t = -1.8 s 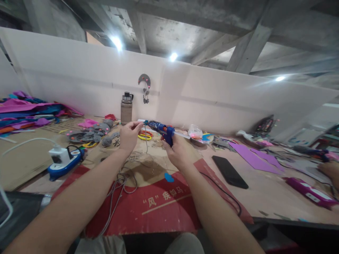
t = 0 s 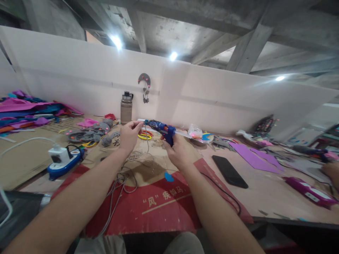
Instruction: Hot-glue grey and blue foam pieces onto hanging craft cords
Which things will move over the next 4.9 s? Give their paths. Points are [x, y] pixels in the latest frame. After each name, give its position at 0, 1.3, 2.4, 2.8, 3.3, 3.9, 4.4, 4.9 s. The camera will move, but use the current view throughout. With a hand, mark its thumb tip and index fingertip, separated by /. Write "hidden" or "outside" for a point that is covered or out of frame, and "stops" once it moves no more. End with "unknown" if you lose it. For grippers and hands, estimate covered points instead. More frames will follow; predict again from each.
blue hot glue gun: [164, 130] [170, 127] [182, 147] stops
small blue foam piece on grey cord: [146, 122] [145, 122] [152, 127] [156, 129] [155, 130] [155, 130] [158, 134] [158, 134]
left hand: [143, 122]/[143, 124] [143, 122]/[143, 123] [150, 128]/[151, 127] [154, 129]/[154, 128] [153, 129]/[152, 130] [153, 130]/[153, 132] [151, 126]/[155, 134] [158, 133]/[157, 132]
right hand: [165, 140]/[164, 136] [168, 137]/[169, 133] [153, 130]/[156, 130] [158, 130]/[157, 134] [156, 131]/[155, 136] [156, 132]/[158, 135] [159, 133]/[158, 135] [159, 133]/[158, 136]

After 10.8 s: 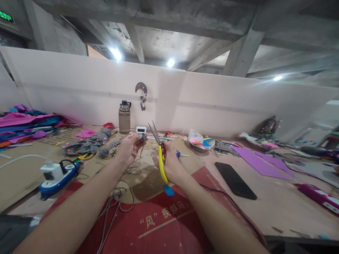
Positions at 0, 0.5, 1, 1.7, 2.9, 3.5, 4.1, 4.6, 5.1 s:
right hand: [156, 157]/[160, 143] [156, 158]/[156, 147] [156, 158]/[156, 148] [155, 156]/[156, 151] [157, 159]/[157, 146] [157, 157]/[157, 147] [153, 160]/[152, 152] [153, 158]/[152, 156] [153, 157]/[153, 158]

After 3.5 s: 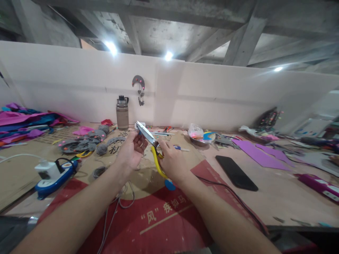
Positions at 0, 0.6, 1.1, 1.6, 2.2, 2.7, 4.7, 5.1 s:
small blue foam piece on grey cord: [140, 133] [139, 127] [139, 127] [139, 128] [135, 132] [135, 133] [145, 134] [156, 140]
scissors with yellow and red handles: [155, 145] [155, 146] [155, 146] [155, 145] [156, 148] [155, 149] [193, 151] [201, 156]
left hand: [139, 131]/[139, 130] [138, 128]/[139, 127] [139, 128]/[140, 128] [138, 128]/[141, 127] [136, 131]/[137, 132] [134, 133]/[135, 131] [146, 134]/[144, 135] [155, 139]/[154, 140]
right hand: [157, 152]/[156, 142] [152, 155]/[151, 148] [152, 153]/[151, 152] [152, 153]/[152, 153] [154, 154]/[153, 153] [153, 157]/[154, 156] [195, 149]/[197, 149] [155, 144]/[155, 139]

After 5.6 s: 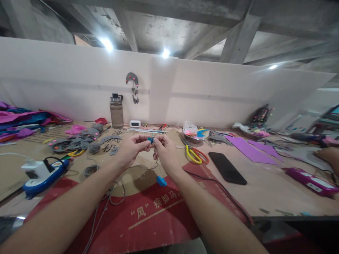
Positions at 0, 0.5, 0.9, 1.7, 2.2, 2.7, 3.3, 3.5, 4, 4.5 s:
blue hot glue gun: [166, 146] [166, 146] [166, 146] [166, 142] [156, 131] stops
small blue foam piece on grey cord: [150, 140] [150, 142] [141, 133] [136, 130] stops
left hand: [152, 142]/[151, 139] [150, 140]/[151, 141] [141, 133]/[140, 133] [135, 130]/[135, 130] stops
right hand: [155, 138]/[155, 141] [153, 139]/[153, 141] [146, 149]/[144, 151] [168, 148]/[169, 147] [157, 142]/[157, 134] [156, 144]/[155, 137] [156, 144]/[156, 136] stops

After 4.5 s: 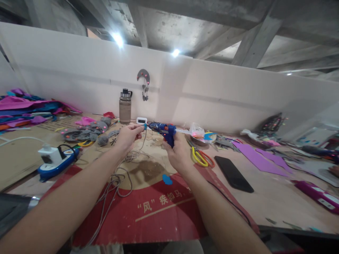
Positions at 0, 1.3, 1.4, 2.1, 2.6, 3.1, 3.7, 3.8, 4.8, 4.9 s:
blue hot glue gun: [165, 130] [165, 130] [165, 130] [172, 130] [165, 144] [165, 144] hidden hidden hidden hidden
small blue foam piece on grey cord: [145, 126] [146, 127] [146, 127] [143, 124] [151, 130] [151, 132] [155, 135] [155, 135] [156, 138] [156, 138]
left hand: [146, 127]/[144, 128] [147, 127]/[146, 129] [147, 127]/[146, 129] [145, 126]/[142, 126] [150, 132]/[149, 132] [152, 133]/[149, 133] [155, 135]/[154, 134] [156, 135]/[155, 135] [155, 140]/[155, 142] [155, 139]/[156, 141]
right hand: [165, 141]/[166, 132] [166, 141]/[166, 132] [165, 141]/[166, 132] [169, 138]/[171, 135] [167, 139]/[169, 138] [156, 135]/[157, 136] [160, 136]/[159, 138] stops

